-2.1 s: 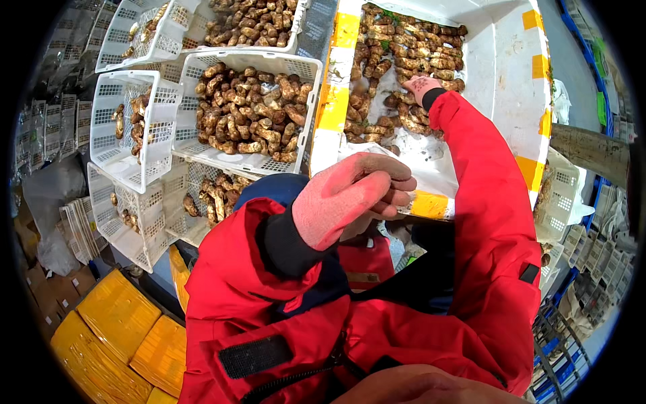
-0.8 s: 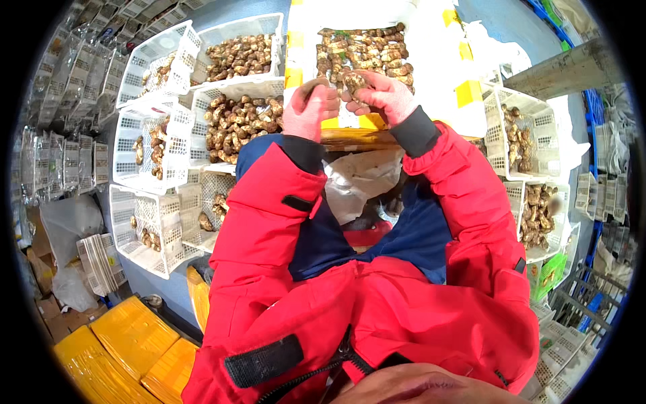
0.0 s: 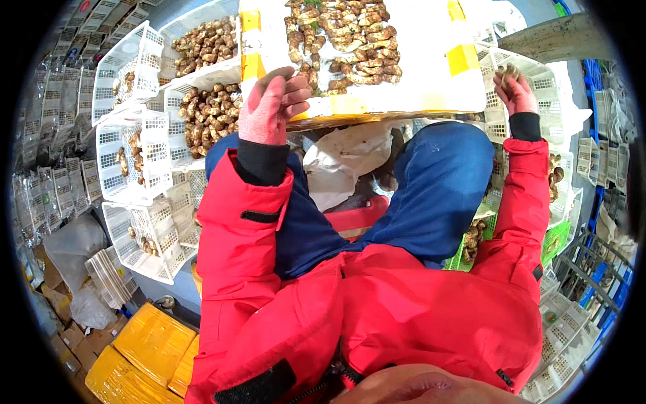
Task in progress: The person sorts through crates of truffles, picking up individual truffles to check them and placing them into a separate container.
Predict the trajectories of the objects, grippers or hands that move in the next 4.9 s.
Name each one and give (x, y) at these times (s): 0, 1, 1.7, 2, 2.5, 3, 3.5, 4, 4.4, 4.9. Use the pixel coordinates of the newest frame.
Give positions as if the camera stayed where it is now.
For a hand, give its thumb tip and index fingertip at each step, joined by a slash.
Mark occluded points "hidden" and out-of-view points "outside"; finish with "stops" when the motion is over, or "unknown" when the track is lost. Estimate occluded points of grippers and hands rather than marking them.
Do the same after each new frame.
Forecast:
thick brown-capped mushroom with pale stem: hidden (380, 52) (380, 52) (382, 54) (289, 37) (280, 87) (286, 69) (282, 78) (279, 83) (361, 68)
left hand: (277, 80)/(288, 71) (232, 93)/(248, 85) (243, 88)/(262, 80) (253, 85)/(269, 78) (327, 67)/(295, 34) (284, 60)/(329, 47) (277, 60)/(332, 55) (289, 60)/(328, 75) (291, 60)/(331, 83) (275, 66)/(319, 80)
right hand: (509, 76)/(505, 67) (393, 71)/(391, 62) (401, 87)/(393, 66) (396, 64)/(389, 55) (334, 11)/(318, 9) (331, 57)/(313, 17) (324, 69)/(301, 26) (325, 70)/(303, 28) (326, 71)/(303, 39) (345, 64)/(337, 26)

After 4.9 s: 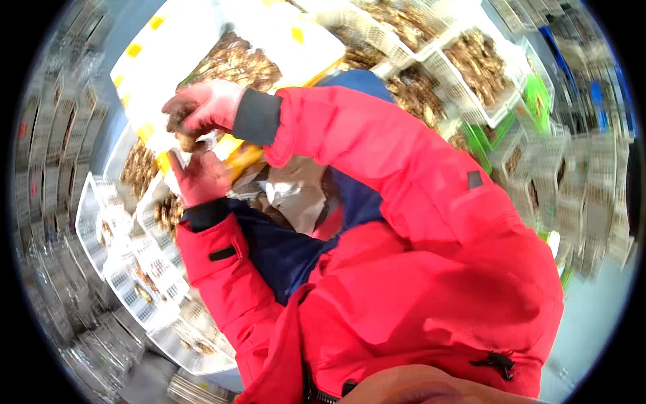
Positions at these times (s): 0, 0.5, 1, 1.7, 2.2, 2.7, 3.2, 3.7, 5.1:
large brown-capped mushroom: (220, 111) (220, 111) (220, 111) (220, 111) (214, 115) (144, 155) (166, 128) (174, 131) (423, 35)
left hand: (169, 156)/(201, 143) (151, 167)/(170, 149) (134, 173)/(150, 152) (140, 202)/(143, 178) (150, 190)/(158, 170) (191, 129)/(195, 122) (210, 130)/(188, 125) (196, 133)/(218, 113) (152, 157)/(159, 151)
right hand: (192, 124)/(174, 104) (499, 123)/(500, 121) (516, 100)/(512, 97) (239, 108)/(234, 108) (226, 103)/(217, 104) (212, 109)/(194, 95) (211, 102)/(196, 91) (211, 105)/(191, 94) (355, 35)/(344, 3)

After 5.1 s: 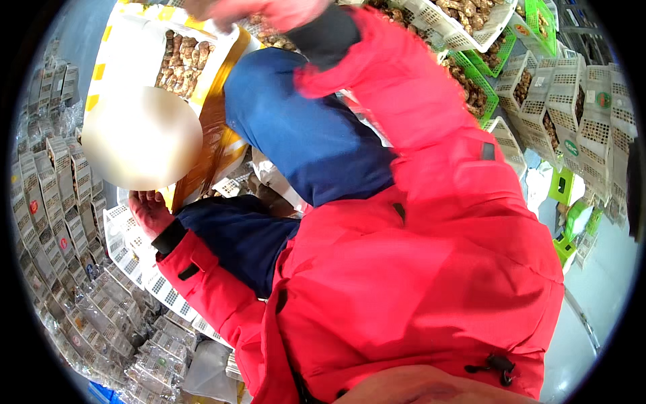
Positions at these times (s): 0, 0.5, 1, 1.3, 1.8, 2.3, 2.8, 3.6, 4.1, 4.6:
large brown-capped mushroom: (198, 8) (452, 94) hidden hidden hidden hidden hidden hidden hidden hidden
plump mushroom with cream stem: (163, 154) (163, 154) (163, 154) (163, 154) (163, 154) (173, 143) (123, 174) (89, 293) (85, 277) (85, 253)
left hand: (131, 193)/(136, 184) (127, 198)/(132, 182) (130, 208)/(132, 195) (123, 206)/(129, 189) (139, 223)/(139, 205) (141, 215)/(141, 201) (141, 202)/(144, 185) (153, 159)/(139, 154) (142, 157)/(153, 149) (120, 180)/(125, 160)
right hand: (212, 21)/outside (452, 91)/(445, 81) (453, 99)/(450, 91) (406, 2)/(389, 4) (200, 100)/(198, 99) (215, 124)/(216, 117) (168, 119)/(160, 118) (137, 162)/(121, 147) (141, 146)/(125, 132) (129, 182)/(120, 176)

